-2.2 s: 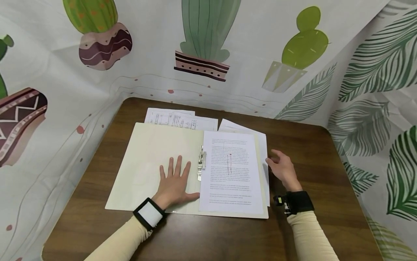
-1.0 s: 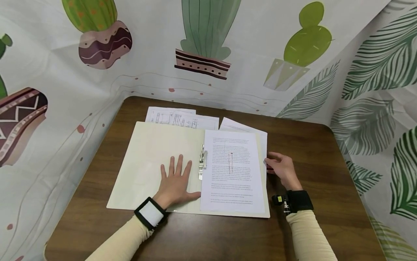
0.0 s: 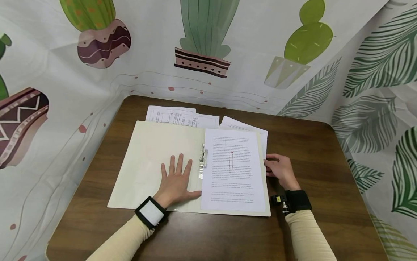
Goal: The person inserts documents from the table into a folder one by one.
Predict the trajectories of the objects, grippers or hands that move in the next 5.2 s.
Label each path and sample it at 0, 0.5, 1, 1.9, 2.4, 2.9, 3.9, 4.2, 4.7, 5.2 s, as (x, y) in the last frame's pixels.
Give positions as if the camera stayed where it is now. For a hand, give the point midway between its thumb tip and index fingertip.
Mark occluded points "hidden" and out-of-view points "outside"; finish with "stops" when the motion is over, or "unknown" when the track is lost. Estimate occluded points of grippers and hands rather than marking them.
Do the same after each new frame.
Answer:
drawing sheet with red stamps: (264, 151) (270, 164) (282, 161) (315, 147) (316, 143) (284, 150) (250, 162) (245, 165) (239, 167) (236, 168)
right hand: (262, 158) (277, 157) (305, 154) (349, 144) (350, 141) (314, 144) (274, 152) (268, 154) (262, 155) (259, 156)

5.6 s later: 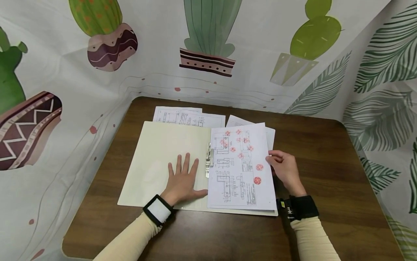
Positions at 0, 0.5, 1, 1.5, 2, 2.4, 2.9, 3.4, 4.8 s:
right hand: (264, 155) (262, 155) (261, 156) (261, 157) (259, 158) (260, 160) (259, 160) (259, 160) (275, 144)

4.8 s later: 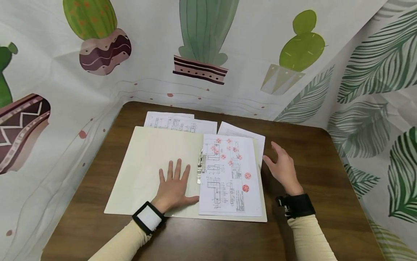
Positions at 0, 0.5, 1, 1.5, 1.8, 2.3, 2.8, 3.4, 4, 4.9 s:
right hand: (265, 149) (267, 137) (262, 137) (260, 138) (258, 138) (256, 140) (256, 140) (257, 139) (262, 138) (259, 142)

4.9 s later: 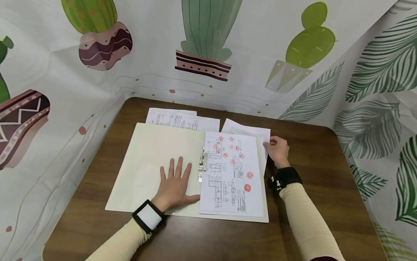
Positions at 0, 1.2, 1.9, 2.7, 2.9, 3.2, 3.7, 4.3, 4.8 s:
text sheet with torn corner: (250, 132) (278, 158) (307, 155) (302, 145) (289, 148) (272, 152) (254, 158) (242, 167) (234, 172)
right hand: (263, 141) (300, 140) (337, 137) (335, 127) (321, 127) (299, 128) (276, 132) (260, 140) (252, 144)

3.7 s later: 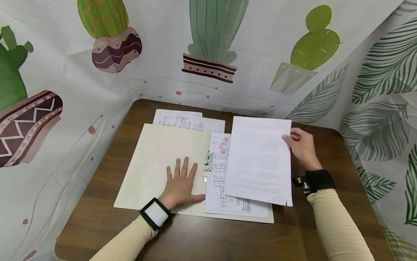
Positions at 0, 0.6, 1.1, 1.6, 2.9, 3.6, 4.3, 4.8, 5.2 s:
text sheet with torn corner: (259, 159) (247, 168) (239, 172) (238, 174) stops
right hand: (281, 133) (265, 141) (257, 145) (256, 148) (253, 148) (253, 147) (243, 150) (250, 142) (246, 124)

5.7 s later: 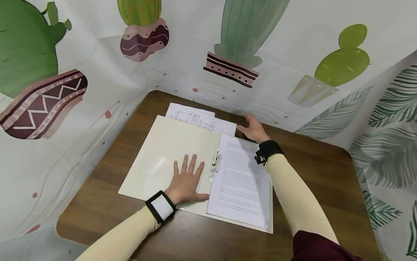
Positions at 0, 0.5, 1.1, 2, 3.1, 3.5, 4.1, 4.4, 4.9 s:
technical drawing sheet: (217, 125) (216, 125) (214, 121) (217, 122) (214, 115) (221, 107) (251, 91) (270, 98) (289, 114)
right hand: (239, 120) (229, 122) (229, 118) (226, 125) (231, 110) (240, 95) (279, 80) (301, 83) (323, 100)

